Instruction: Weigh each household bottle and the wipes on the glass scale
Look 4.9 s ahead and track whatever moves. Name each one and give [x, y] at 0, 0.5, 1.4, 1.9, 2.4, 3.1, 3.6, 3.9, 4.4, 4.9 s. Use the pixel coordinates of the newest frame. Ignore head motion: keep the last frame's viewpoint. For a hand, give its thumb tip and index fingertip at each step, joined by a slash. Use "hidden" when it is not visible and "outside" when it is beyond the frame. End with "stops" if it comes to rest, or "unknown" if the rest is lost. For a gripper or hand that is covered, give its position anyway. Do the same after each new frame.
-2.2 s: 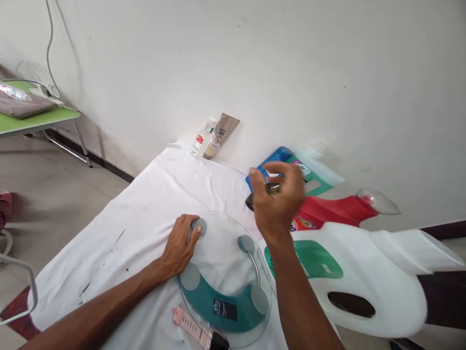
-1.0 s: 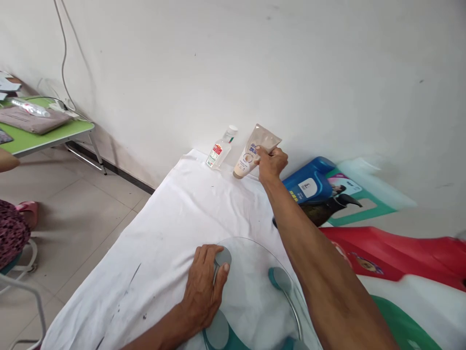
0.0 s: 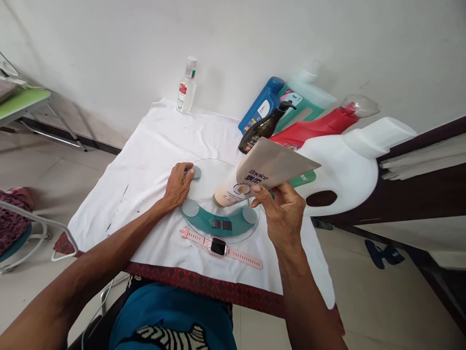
beige Rejoice conditioner tube: [260, 175] [259, 174] [259, 174] [248, 161] [245, 108] [250, 106] stops
clear bottle with red label and white cap: [186, 87] [186, 87] [186, 87] [186, 87] [186, 87] [186, 87] [193, 93] [197, 97] [244, 158] [241, 168]
right hand: [251, 182]/[258, 184] [285, 226]/[267, 245] [253, 211]/[264, 201] [244, 160]/[250, 169] [248, 100]/[244, 105] [201, 86]/[215, 76] unknown

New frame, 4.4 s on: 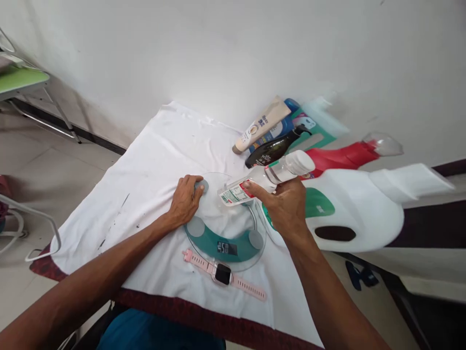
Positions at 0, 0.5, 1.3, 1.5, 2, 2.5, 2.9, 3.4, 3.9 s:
clear bottle with red label and white cap: [262, 181] [257, 190] [260, 188] [260, 188] [260, 188] [261, 193] [351, 270] [319, 267] [330, 272]
left hand: [201, 185]/[203, 182] [204, 185]/[203, 183] [209, 186]/[205, 182] stops
right hand: [241, 178]/[260, 173] [253, 205]/[269, 194] [292, 251]/[271, 265] [288, 249]/[271, 264] [290, 222]/[283, 223] [244, 187]/[262, 182] [314, 246]/[335, 243] [298, 252]/[316, 246] unknown

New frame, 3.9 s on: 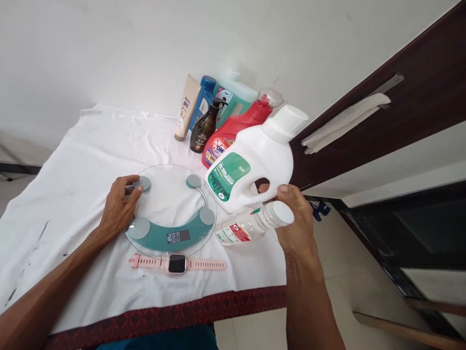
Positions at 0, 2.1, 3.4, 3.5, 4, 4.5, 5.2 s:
white detergent jug with green label: [253, 165] [253, 165] [253, 165] [253, 165] [253, 165] [253, 165] [206, 146]

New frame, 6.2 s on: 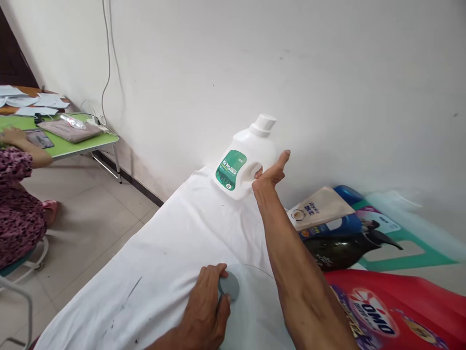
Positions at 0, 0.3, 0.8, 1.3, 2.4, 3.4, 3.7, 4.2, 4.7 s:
white detergent jug with green label: [257, 182] [243, 163] [244, 160] stops
red OMO detergent jug: [400, 313] [400, 313] [400, 313] [400, 313] hidden outside outside stops
left hand: [220, 294]/[228, 267] [222, 295]/[227, 267] [226, 291]/[226, 266] [230, 298]/[226, 269] [227, 296]/[228, 270] [225, 290]/[224, 267] [229, 293]/[226, 270] [231, 297]/[227, 270] [232, 299]/[228, 271]

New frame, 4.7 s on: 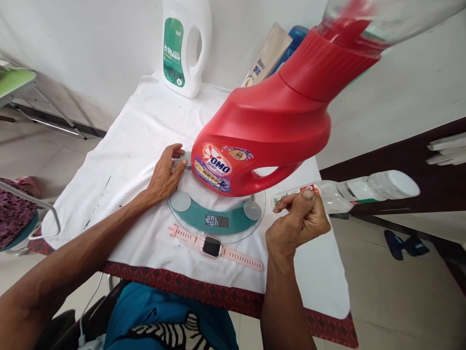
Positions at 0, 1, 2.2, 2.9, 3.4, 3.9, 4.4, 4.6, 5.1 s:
red OMO detergent jug: [266, 133] [263, 136] [167, 51] [174, 60] stops
dark green pump bottle: [272, 93] [272, 93] [272, 93] [264, 106] [260, 112] [268, 126] [229, 151] [232, 151] [238, 147]
right hand: [309, 190]/[283, 205] [308, 142]/[286, 177] outside/[191, 43] [247, 50]/[279, 37] [279, 73]/[291, 76] [291, 74]/[282, 96] [222, 117]/[229, 125] [247, 136]/[247, 130] [280, 179]/[254, 188]

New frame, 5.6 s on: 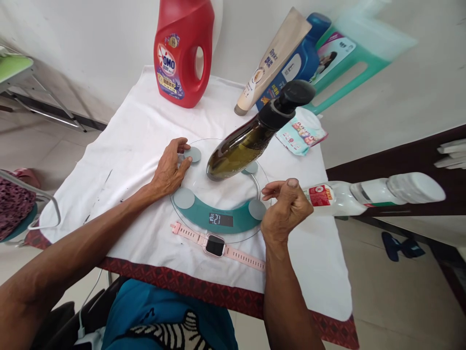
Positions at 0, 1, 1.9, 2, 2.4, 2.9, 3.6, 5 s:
beige Rejoice conditioner tube: [273, 60] [273, 60] [273, 60] [273, 60] [271, 56] [295, 57] [283, 143] [281, 142]
dark green pump bottle: [248, 143] [248, 105] [217, 60] stops
right hand: [297, 178]/[265, 189] [225, 90]/[249, 85] [218, 46]/[233, 48] [237, 44]/[255, 41] [264, 52]/[275, 53] [278, 69]/[282, 75] [254, 163]/[253, 165] [310, 175]/[274, 174]

